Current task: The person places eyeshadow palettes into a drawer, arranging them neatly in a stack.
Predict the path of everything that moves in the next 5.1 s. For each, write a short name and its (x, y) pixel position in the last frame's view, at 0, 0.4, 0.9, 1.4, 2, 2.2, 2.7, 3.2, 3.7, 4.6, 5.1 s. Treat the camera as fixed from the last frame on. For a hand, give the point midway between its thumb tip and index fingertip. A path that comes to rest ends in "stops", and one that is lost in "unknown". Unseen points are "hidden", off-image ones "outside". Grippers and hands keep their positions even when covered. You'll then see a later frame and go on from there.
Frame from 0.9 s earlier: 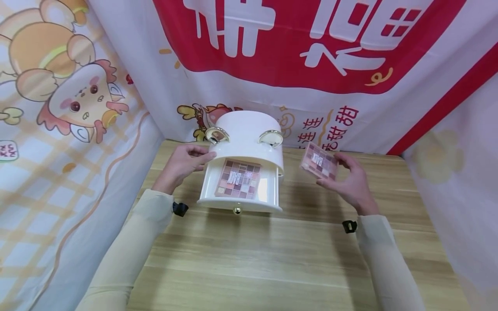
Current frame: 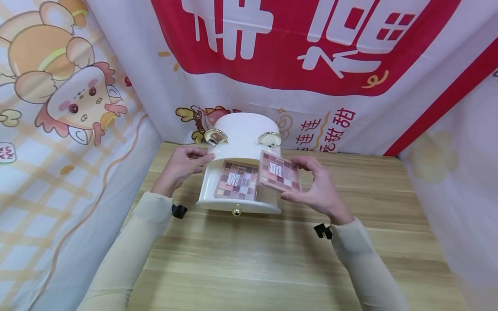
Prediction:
pink eyeshadow palette: (279, 173) (260, 179) (244, 180) (238, 179) (238, 180) (239, 179) (239, 179) (239, 179) (239, 179) (239, 179) (240, 174)
right hand: (282, 177) (264, 182) (246, 183) (239, 178) (243, 172) (251, 171) (261, 184) (259, 202) (237, 222) (230, 216) (230, 210)

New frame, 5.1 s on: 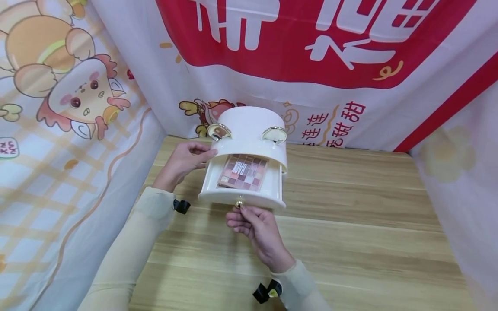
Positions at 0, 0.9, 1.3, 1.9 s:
white drawer with gold knob: (242, 187) (245, 172) (246, 167) (246, 165)
right hand: (233, 208) (236, 181) (238, 174) (238, 172)

